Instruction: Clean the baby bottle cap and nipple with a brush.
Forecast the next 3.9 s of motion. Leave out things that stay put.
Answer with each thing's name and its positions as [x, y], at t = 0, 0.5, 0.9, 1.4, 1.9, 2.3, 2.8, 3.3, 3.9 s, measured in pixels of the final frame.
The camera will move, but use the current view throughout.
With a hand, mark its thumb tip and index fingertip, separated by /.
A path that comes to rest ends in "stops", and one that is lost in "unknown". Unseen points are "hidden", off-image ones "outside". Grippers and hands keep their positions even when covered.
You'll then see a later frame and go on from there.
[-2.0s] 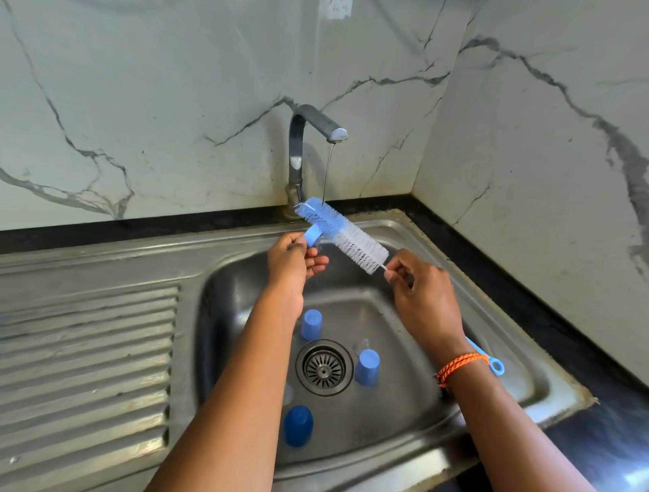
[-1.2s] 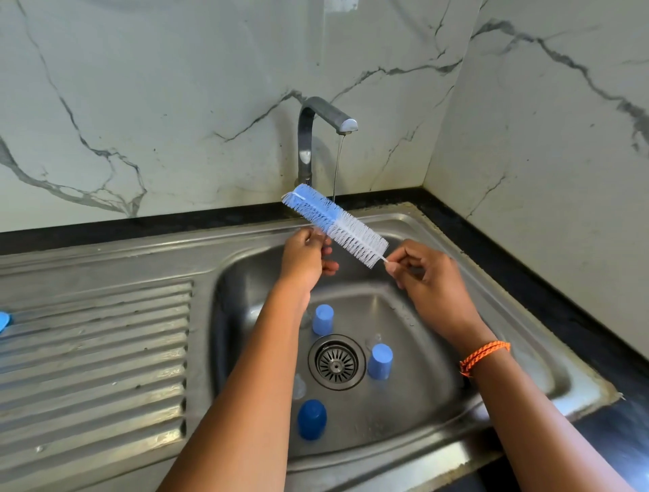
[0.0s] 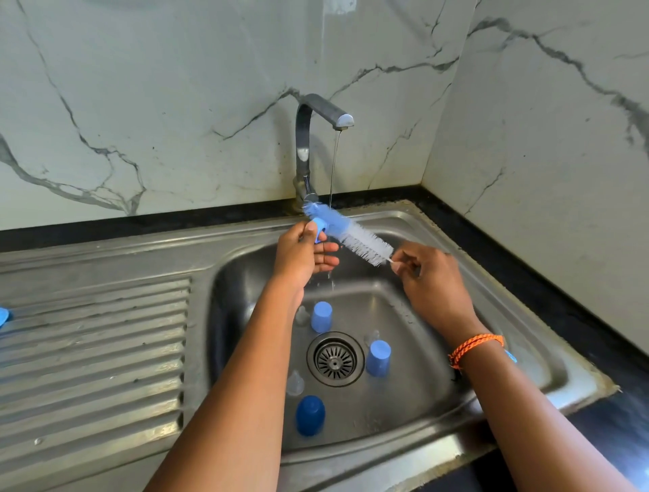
blue bottle screw ring: [318, 227] [318, 229] [312, 234] [320, 238] [325, 236] [313, 220] [323, 226] [335, 231] [313, 234]
left hand: [309, 224]/[325, 238] [308, 235]/[326, 238] [308, 222]/[319, 242] [314, 229]/[327, 236] [315, 237]/[330, 235] [305, 227]/[312, 223] [318, 229]/[327, 221] [326, 230]/[334, 230] [303, 229]/[315, 233]
right hand: [403, 266]/[396, 270] [395, 261]/[392, 267] [395, 263]/[392, 268] [399, 265]/[396, 271] [403, 268]/[401, 274] [404, 267]/[402, 273] [402, 265]/[392, 266] [407, 262]/[399, 266] [413, 259]/[406, 257]

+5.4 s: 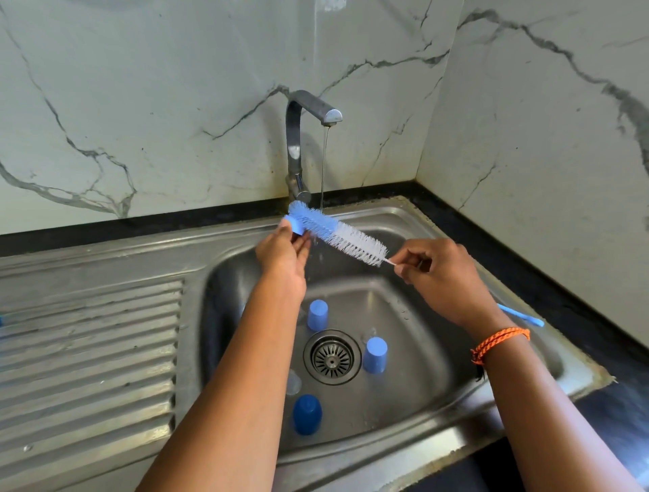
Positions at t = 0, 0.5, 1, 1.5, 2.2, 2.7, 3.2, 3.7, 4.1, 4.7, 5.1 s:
blue and white bottle brush: [363, 246] [361, 246] [363, 244] [363, 241] [366, 234] [366, 234] [360, 238] [367, 238] [361, 246] [369, 236] [363, 237]
blue bottle screw ring: [294, 224] [303, 229] [309, 227] [313, 228] [319, 222] [319, 226] [315, 227] [338, 234] [323, 233] [339, 235] [341, 241]
left hand: [293, 225]/[297, 225] [302, 229]/[306, 224] [304, 225]/[309, 225] [309, 227]/[314, 228] [312, 221]/[319, 223] [315, 226]/[316, 216] [311, 218]/[314, 226] [334, 230]/[335, 228] [319, 230]/[319, 233] [333, 227]/[336, 230] [338, 235]/[338, 234]

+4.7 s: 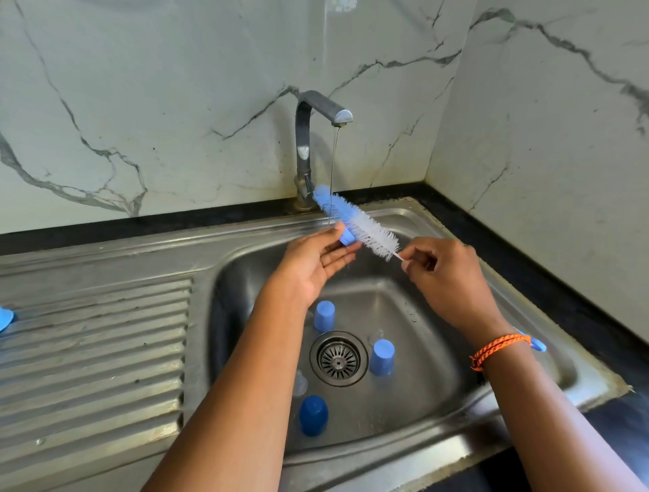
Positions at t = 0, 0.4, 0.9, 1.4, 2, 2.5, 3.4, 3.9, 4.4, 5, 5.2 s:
blue and white bottle brush: [378, 237] [372, 238] [374, 240] [372, 263] [377, 246] [374, 252] [365, 261] [373, 248] [379, 248] [383, 243] [369, 254]
blue bottle screw ring: [347, 235] [349, 242] [344, 238] [295, 235] [297, 235] [297, 239] [297, 230] [293, 228] [293, 231] [295, 231] [297, 236]
left hand: [341, 228]/[344, 231] [346, 235]/[346, 235] [340, 233]/[341, 234] [294, 222]/[295, 226] [297, 217]/[299, 235] [298, 219]/[296, 238] [285, 231]/[302, 222] [289, 224]/[294, 228] [287, 220]/[293, 230] [289, 218]/[298, 232] [293, 221]/[301, 236]
right hand: [411, 262]/[403, 262] [403, 263]/[396, 264] [408, 263]/[398, 265] [416, 275]/[406, 273] [422, 259]/[420, 258] [417, 267]/[417, 264] [411, 275]/[400, 285] [416, 258]/[404, 261] [418, 258]/[412, 253] [422, 255]/[416, 251] [409, 271]/[399, 265]

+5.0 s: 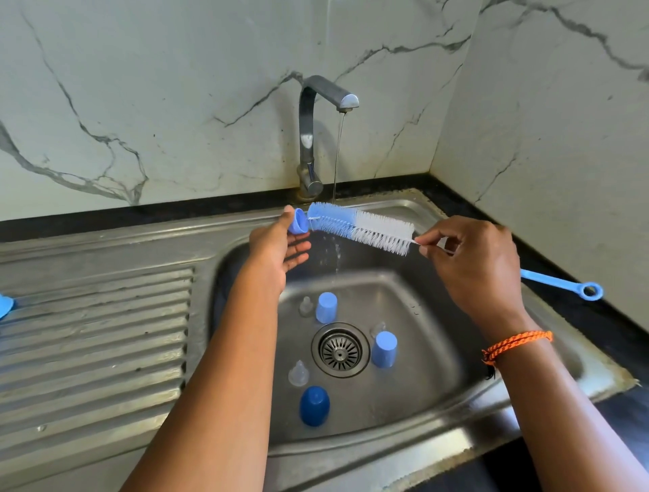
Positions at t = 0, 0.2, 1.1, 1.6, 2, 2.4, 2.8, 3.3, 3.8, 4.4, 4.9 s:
blue and white bottle brush: [387, 233] [374, 245] [390, 240] [383, 251] [416, 240] [405, 244] [402, 237] [406, 245] [391, 239] [393, 238] [391, 253]
blue bottle screw ring: [298, 221] [300, 226] [315, 224] [315, 224] [336, 221] [328, 229] [315, 219] [318, 222] [329, 224] [315, 220] [292, 221]
left hand: [292, 207]/[301, 223] [296, 211]/[304, 226] [315, 210]/[317, 227] [315, 232]/[321, 215] [329, 216]/[339, 226] [331, 228]/[328, 225] [328, 234]/[308, 208] [327, 229]/[320, 212] [336, 223]/[334, 220] [318, 208]/[317, 218] [292, 214]/[290, 216]
right hand: [427, 246]/[422, 242] [414, 262]/[404, 256] [435, 250]/[424, 244] [423, 266]/[409, 272] [457, 249]/[447, 245] [448, 252]/[436, 251] [444, 250]/[434, 246] [450, 252]/[437, 247] [433, 247]/[422, 242] [435, 247]/[422, 242] [436, 256]/[422, 251]

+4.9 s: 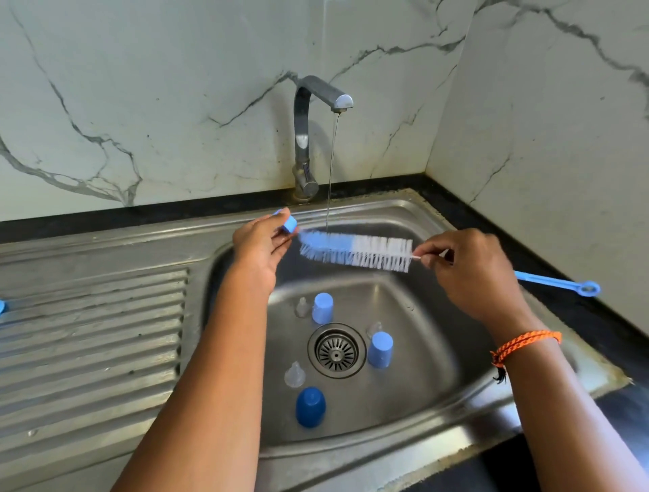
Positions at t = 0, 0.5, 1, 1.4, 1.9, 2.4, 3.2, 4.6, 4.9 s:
blue and white bottle brush: [386, 254] [383, 240] [370, 238] [365, 237] [392, 239] [401, 236] [326, 281] [339, 266] [353, 275]
blue bottle screw ring: [287, 222] [299, 218] [307, 217] [329, 222] [267, 224] [332, 221] [133, 285] outside outside
left hand: [288, 215]/[286, 216] [299, 211]/[295, 217] [306, 213]/[306, 218] [328, 218]/[328, 218] [262, 221]/[266, 212] [321, 220]/[332, 219] [151, 292]/[153, 262] [296, 338]/[303, 337] [302, 373]/[300, 352]
right hand: [431, 256]/[417, 251] [427, 249]/[413, 244] [414, 248]/[399, 241] [407, 249]/[394, 243] [434, 251]/[421, 246] [441, 250]/[428, 246] [363, 288]/[353, 303] [378, 287]/[371, 296] [389, 283]/[384, 288]

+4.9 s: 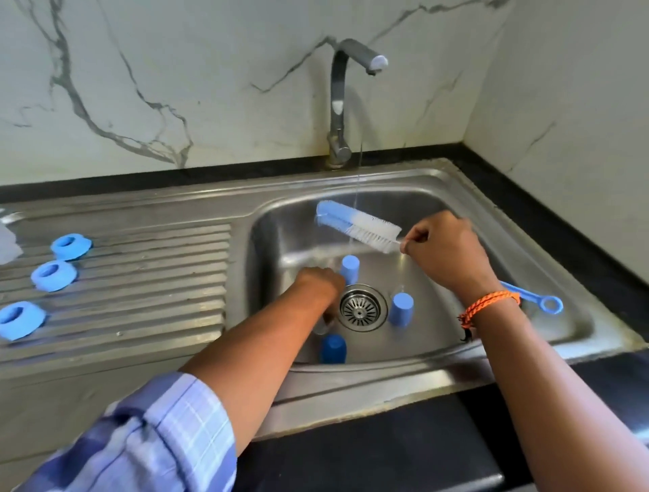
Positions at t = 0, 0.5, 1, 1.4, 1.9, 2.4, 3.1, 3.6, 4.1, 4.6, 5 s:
blue and white bottle brush: [378, 233] [419, 205] [394, 199] [404, 196] [402, 195] [409, 204] [417, 197] [394, 196] [406, 206] [399, 198] [405, 200]
clear bottle nipple: [321, 326] [357, 208] [337, 184] [354, 193] [339, 189] [325, 186] [352, 193] [362, 200] [338, 187] [362, 193] [348, 188]
left hand: [327, 322]/[326, 303] [348, 204]/[371, 198] [338, 181]/[342, 181] [359, 190]/[367, 187] [373, 202]/[382, 205] [321, 192]/[330, 188] [352, 192]/[359, 199] [367, 197]/[377, 203] [337, 190]/[347, 189] [360, 196]/[369, 200] [344, 186]/[354, 192]
right hand: [412, 242]/[407, 247] [456, 224]/[444, 231] [424, 221]/[416, 220] [433, 219]/[423, 216] [428, 214]/[418, 211] [440, 222]/[430, 217] [448, 215]/[437, 212] [424, 215]/[412, 213] [439, 221]/[428, 216] [431, 215]/[416, 211] [436, 217]/[424, 210]

